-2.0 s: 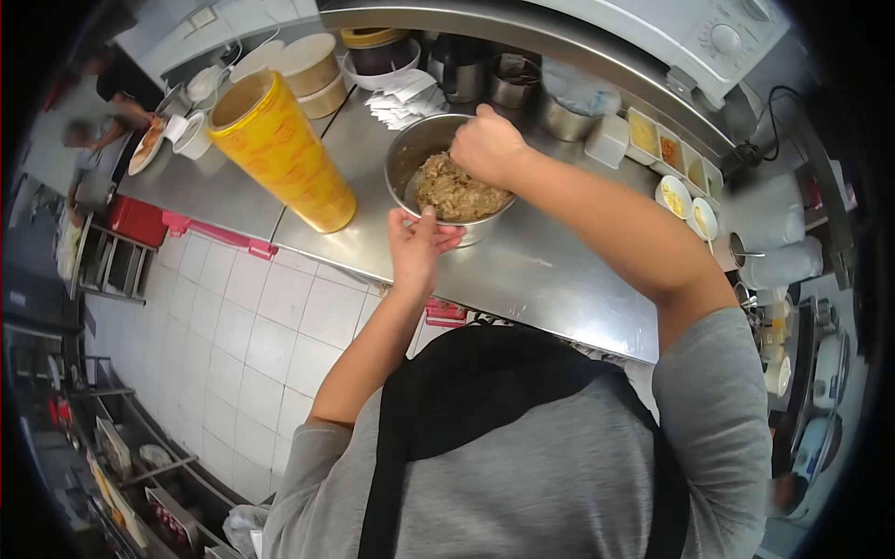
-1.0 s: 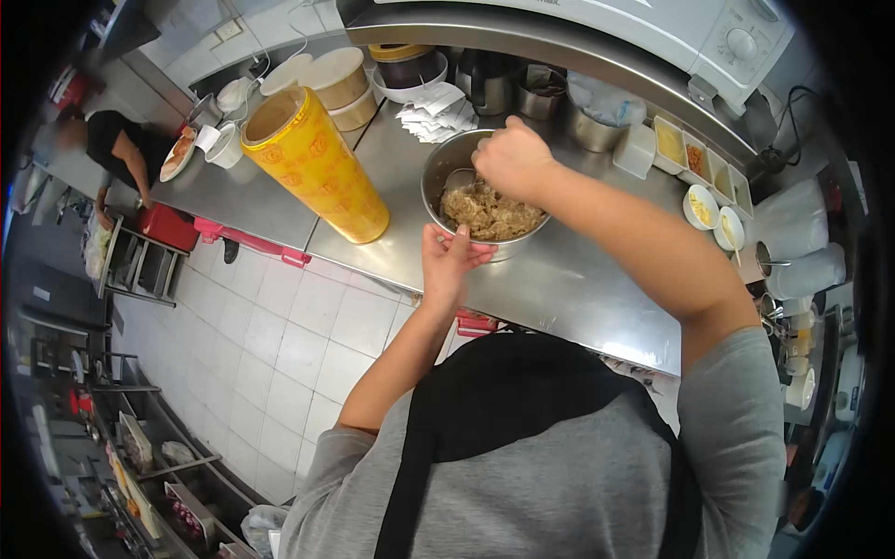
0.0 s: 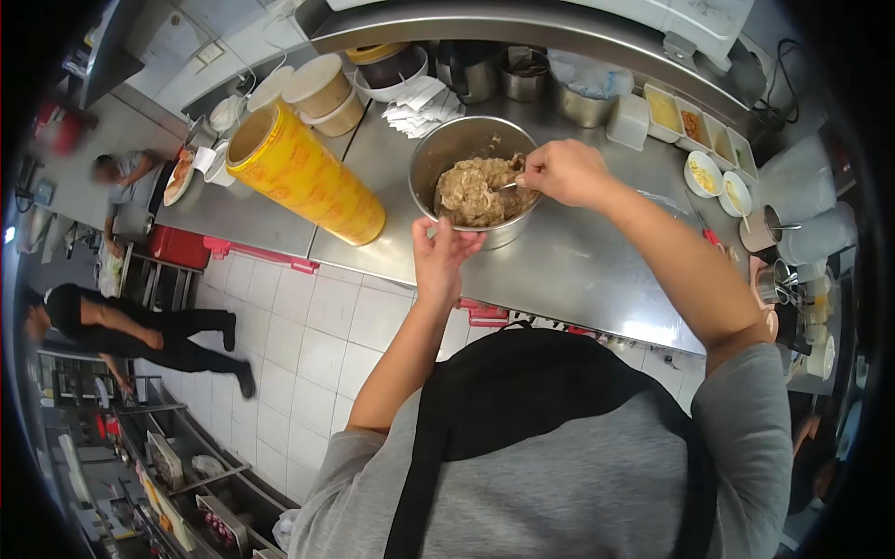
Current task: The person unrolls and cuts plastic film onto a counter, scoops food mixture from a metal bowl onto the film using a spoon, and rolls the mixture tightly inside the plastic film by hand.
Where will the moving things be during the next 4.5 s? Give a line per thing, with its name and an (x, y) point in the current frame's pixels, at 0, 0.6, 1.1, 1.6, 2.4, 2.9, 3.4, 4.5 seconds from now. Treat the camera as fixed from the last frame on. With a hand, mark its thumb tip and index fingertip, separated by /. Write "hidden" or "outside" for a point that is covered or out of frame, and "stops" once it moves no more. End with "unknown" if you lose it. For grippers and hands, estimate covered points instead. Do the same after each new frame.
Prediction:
metal spoon: (509, 184) (668, 286) (667, 293) (659, 289) (659, 288) (692, 319) (702, 310) (650, 279)
red-handled scissors: (709, 233) (709, 233) (709, 233) (709, 233) (709, 233) (713, 262) (690, 215) (558, 143)
left hand: (441, 217)/(441, 223) (519, 291)/(515, 288) (561, 297)/(564, 285) (563, 297)/(564, 286) (623, 262)/(632, 248) (704, 260)/(723, 255) (675, 215)/(684, 204) (560, 277)/(556, 248)
right hand: (525, 181)/(537, 184) (688, 299)/(684, 292) (693, 319)/(684, 304) (689, 309)/(678, 296) (683, 314)/(673, 299) (708, 353)/(706, 335) (718, 344)/(716, 325) (679, 305)/(664, 292)

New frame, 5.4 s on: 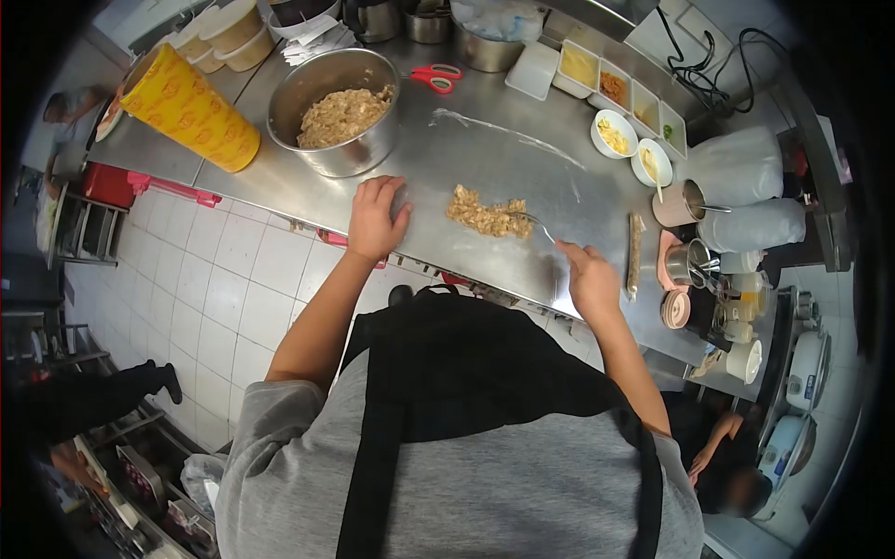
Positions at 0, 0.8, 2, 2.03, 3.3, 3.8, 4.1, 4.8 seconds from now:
metal spoon: (540, 226) (556, 217) (509, 195) (503, 196) (550, 225) (508, 211) (506, 225) (490, 229)
right hand: (578, 263)/(562, 243) (584, 252)/(572, 234) (542, 225)/(527, 208) (536, 227)/(521, 210) (575, 261)/(565, 245) (543, 244)/(530, 231) (536, 250)/(526, 237) (524, 254)/(512, 238)

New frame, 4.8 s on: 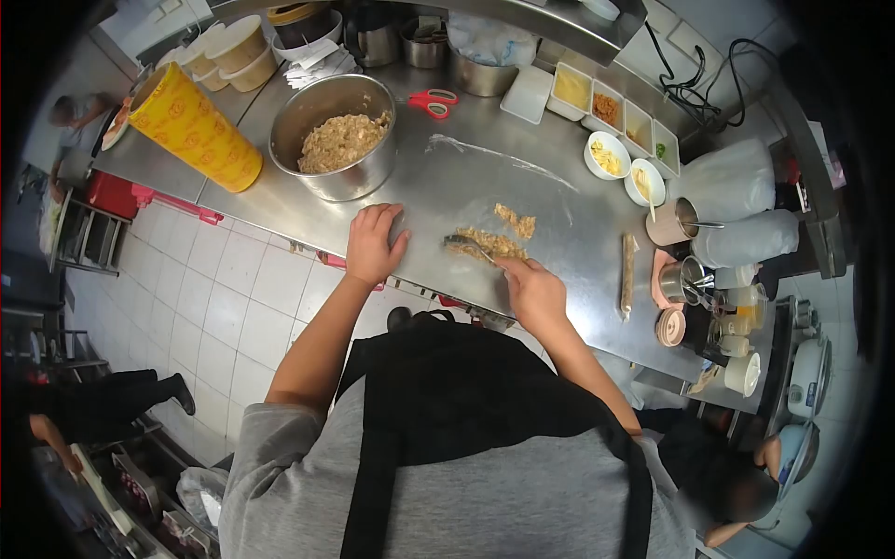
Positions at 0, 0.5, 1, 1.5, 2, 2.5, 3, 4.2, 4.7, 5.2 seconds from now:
metal spoon: (482, 253) (535, 262) (531, 276) (544, 255) (529, 251) (566, 237) (532, 219) (463, 82) (473, 187) (500, 245)
right hand: (516, 277)/(504, 261) (561, 286)/(552, 271) (567, 302)/(558, 286) (567, 290)/(558, 275) (557, 271)/(545, 256) (590, 261)/(583, 249) (561, 231)/(552, 222) (501, 144)/(480, 109) (517, 214)/(497, 196) (534, 272)/(521, 256)

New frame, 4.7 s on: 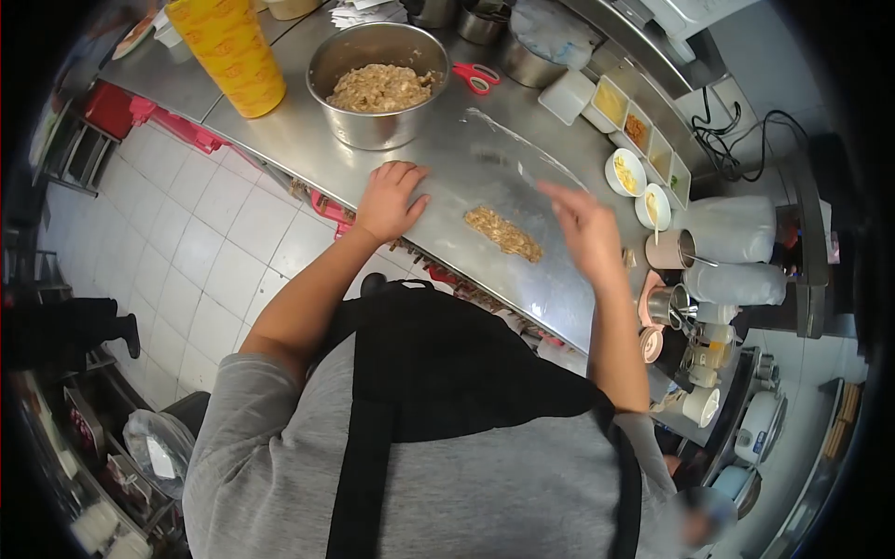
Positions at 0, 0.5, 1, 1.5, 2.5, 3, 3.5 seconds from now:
metal spoon: (517, 168) (520, 230) (554, 259) (555, 266) (541, 244) (525, 269) (538, 243)
right hand: (553, 204)/(539, 182) (547, 264)/(537, 245) (574, 296)/(567, 277) (573, 307)/(568, 286) (560, 284)/(554, 268) (554, 306)/(547, 291) (558, 285)/(553, 268)

